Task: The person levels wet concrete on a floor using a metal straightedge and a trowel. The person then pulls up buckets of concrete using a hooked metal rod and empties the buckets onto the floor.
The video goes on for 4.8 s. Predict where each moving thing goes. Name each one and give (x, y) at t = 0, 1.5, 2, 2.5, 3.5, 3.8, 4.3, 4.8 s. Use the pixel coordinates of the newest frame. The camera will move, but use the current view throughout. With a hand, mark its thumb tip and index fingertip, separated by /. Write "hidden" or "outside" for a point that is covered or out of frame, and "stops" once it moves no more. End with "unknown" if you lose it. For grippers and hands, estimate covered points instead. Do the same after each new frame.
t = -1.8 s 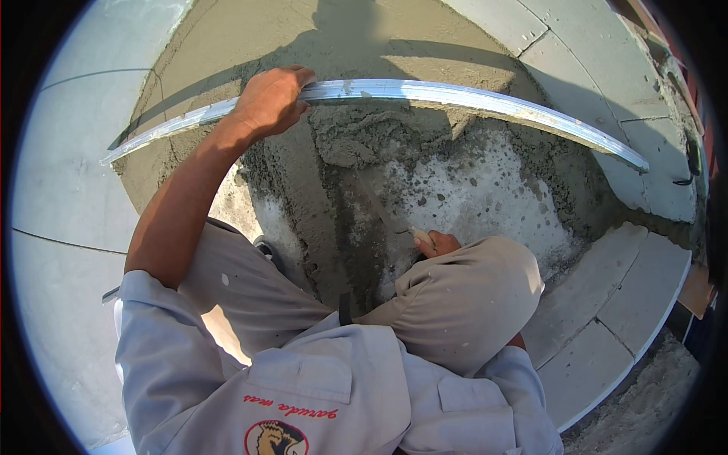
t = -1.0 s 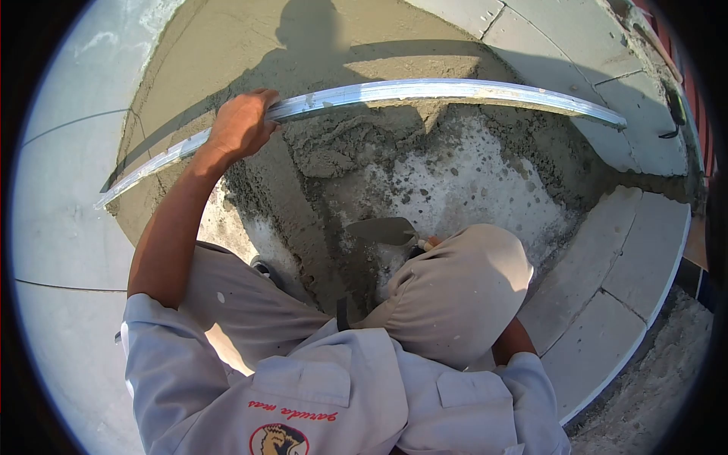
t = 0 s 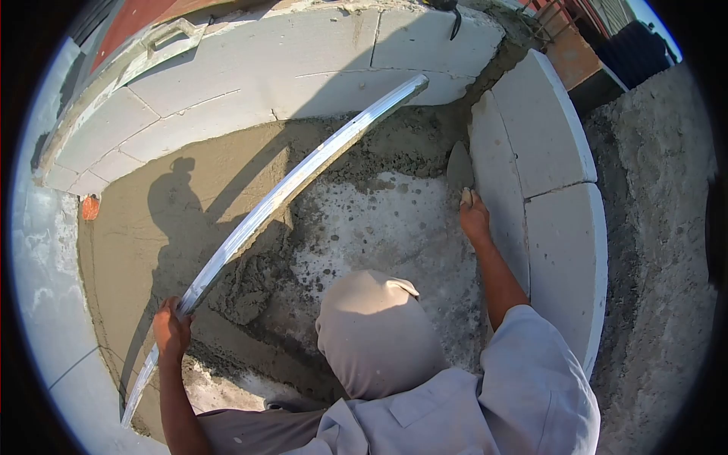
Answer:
long aluminium straightedge: (256, 216) (269, 222) (266, 221) (266, 228) (279, 224) (278, 228) (270, 230) (269, 224)
steel trowel with wooden handle: (461, 176) (461, 124) (449, 137) (452, 139) (447, 144) (441, 147) (450, 134) (439, 131)
left hand: (188, 319)/(178, 303) (193, 322)/(181, 303) (192, 321)/(181, 304) (194, 326)/(183, 311) (201, 317)/(191, 300) stops
right hand: (462, 200)/(473, 188) (458, 153)/(451, 159) (457, 161)/(460, 160) (465, 154)/(465, 156) (455, 167)/(458, 158) (447, 174)/(450, 162) (444, 156)/(451, 148) (443, 155)/(450, 147)

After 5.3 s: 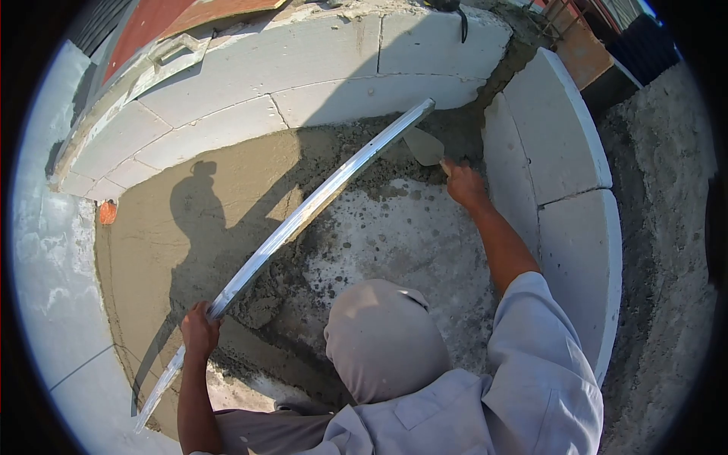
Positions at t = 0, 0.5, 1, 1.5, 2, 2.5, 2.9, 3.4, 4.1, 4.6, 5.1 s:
long aluminium straightedge: (284, 230) (290, 233) (303, 245) (268, 289) (255, 281) (253, 273) (246, 278) (246, 274) (264, 315) (292, 315) (319, 282)
steel trowel with wooden handle: (428, 150) (403, 168) (464, 228) hidden hidden hidden hidden hidden hidden hidden (456, 225)
left hand: (220, 323)/(209, 308) (221, 324)/(210, 309) (239, 316)/(230, 301) (267, 299)/(261, 288) (260, 284)/(257, 274) (252, 282)/(247, 270) (237, 291)/(234, 281) (238, 288)/(236, 276) (269, 321)/(264, 311) (287, 335)/(278, 322) (284, 334)/(276, 322)
right hand: (452, 177)/(452, 158) (424, 189)/(427, 168) (456, 264)/(473, 242) (352, 221)/(340, 204) (356, 214)/(344, 199) (353, 208)/(345, 193) (356, 206)/(347, 190) (357, 200)/(350, 184) (383, 207)/(370, 193) (388, 220)/(378, 204) (383, 221)/(379, 207)

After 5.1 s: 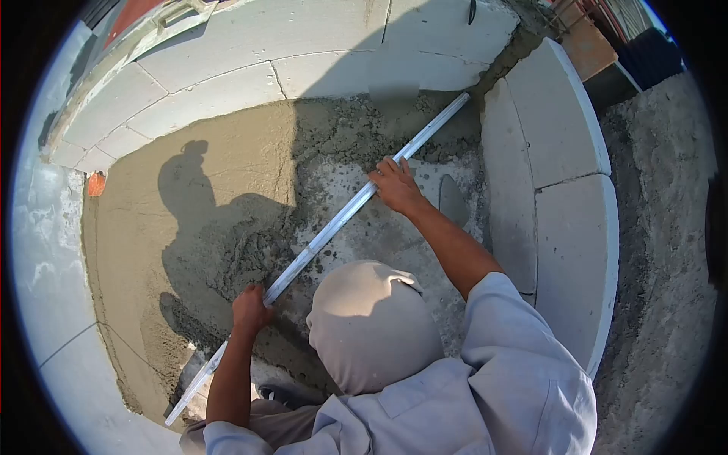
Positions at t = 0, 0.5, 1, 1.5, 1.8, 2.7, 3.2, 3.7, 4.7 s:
long aluminium straightedge: (307, 254) (313, 252) (310, 247) (321, 260) (316, 252) (301, 279) (275, 302) (226, 314) (202, 329)
left hand: (268, 309)/(261, 295) (268, 310)/(261, 298) (265, 306)/(259, 295) (274, 316)/(267, 306) (272, 313)/(264, 303) (273, 318)/(267, 309) (267, 318)/(262, 307) (214, 342)/(210, 326) (198, 375)/(190, 370)
right hand: (377, 194)/(373, 180) (380, 196)/(376, 187) (377, 193)/(371, 184) (386, 209)/(383, 196) (382, 196)/(378, 186) (386, 207)/(379, 191) (386, 207)/(375, 190) (324, 221)/(312, 203) (232, 265)/(220, 258)

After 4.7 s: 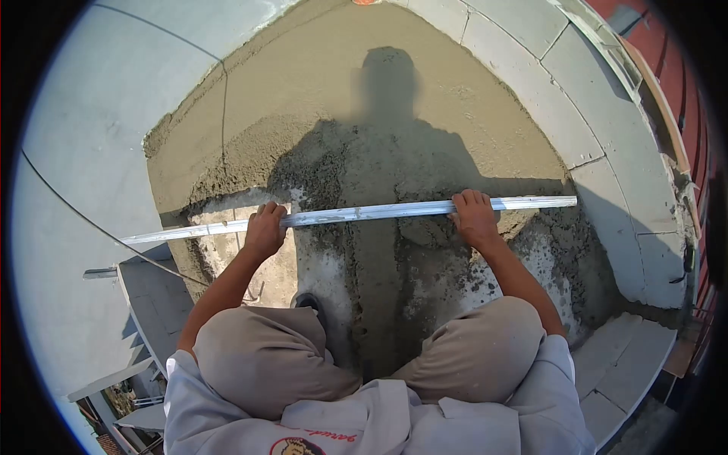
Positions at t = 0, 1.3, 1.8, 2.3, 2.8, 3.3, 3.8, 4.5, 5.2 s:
long aluminium straightedge: (358, 213) (352, 210) (379, 200) (392, 223) (354, 247) (390, 238) (403, 227) (449, 217) (449, 217)
steel trowel with wooden handle: (555, 344) (555, 344) (555, 344) (555, 344) (555, 344) (555, 344) (555, 344) (545, 350) (575, 303)
left hand: (283, 227)/(283, 214) (293, 230)/(292, 216) (294, 230)/(293, 217) (312, 246)/(313, 228) (312, 265)/(314, 247) (314, 271)/(315, 252) (318, 273)/(315, 253) (353, 206)/(360, 184) (394, 235)/(402, 209)
right hand: (452, 215)/(456, 202) (460, 198)/(460, 184) (467, 193)/(462, 183) (488, 221)/(484, 211) (487, 224)/(485, 207) (487, 217)/(481, 203) (487, 235)/(489, 213) (523, 372)/(526, 377) (566, 318)/(564, 318)

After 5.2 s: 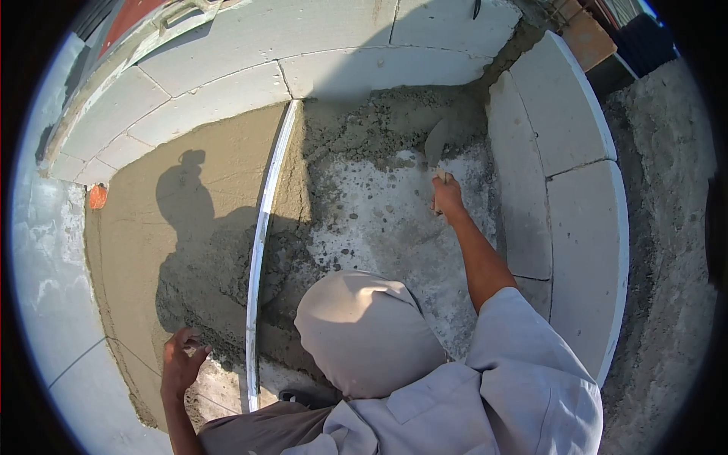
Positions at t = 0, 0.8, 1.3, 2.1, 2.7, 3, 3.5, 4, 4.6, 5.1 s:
long aluminium straightedge: (256, 259) (256, 259) (256, 259) (268, 333) (226, 356) (191, 360) (165, 352) (156, 337) (135, 305) (135, 305)
steel trowel with wooden handle: (436, 150) (437, 120) (341, 157) (353, 212) (322, 225) (322, 231) (318, 223) (299, 193) (279, 265) (266, 274)
left hand: (209, 353)/(197, 336) (212, 359)/(201, 346) (205, 366)/(194, 353) (260, 377)/(242, 368) (218, 378)/(206, 372) (188, 373)/(177, 370) (162, 363)/(154, 359) (165, 364)/(153, 364) (221, 439)/(196, 405) (212, 433)/(191, 406)
right hand: (435, 177)/(439, 175) (440, 146)/(450, 134) (385, 179)/(383, 160) (378, 235)/(388, 226) (332, 240)/(342, 231) (329, 240)/(339, 231) (333, 243)/(344, 234) (362, 225)/(376, 217) (348, 260)/(341, 248) (330, 256)/(308, 245)

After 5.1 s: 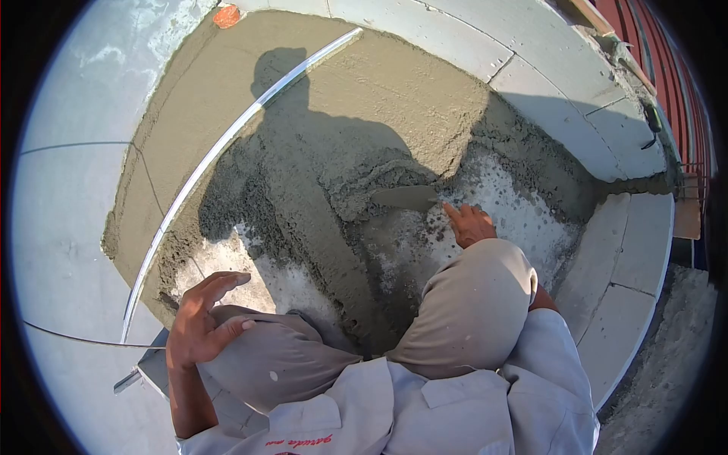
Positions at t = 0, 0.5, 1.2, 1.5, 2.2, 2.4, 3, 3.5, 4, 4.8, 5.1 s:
steel trowel with wooden handle: (412, 199) (449, 178) (510, 145) (520, 143) (473, 156) (484, 156) (544, 119) (542, 143) (517, 156) (458, 187) (490, 189)
left hand: (253, 329)/(241, 279) (245, 321)/(238, 276) (246, 335)/(230, 292) (252, 329)/(238, 288) (249, 333)/(232, 293) (250, 334)/(232, 295) (249, 333)/(233, 295) (250, 327)/(233, 289) (258, 319)/(236, 279) (344, 271)/(349, 258) (343, 260)/(346, 255)
right hand: (455, 224)/(447, 203) (480, 213)/(483, 192) (508, 166)/(508, 166) (525, 180)/(531, 164) (479, 191)/(480, 192) (484, 190)/(486, 195) (532, 152)/(528, 159) (562, 168)/(563, 160) (546, 187)/(550, 177) (491, 232)/(498, 214) (521, 231)/(526, 220)

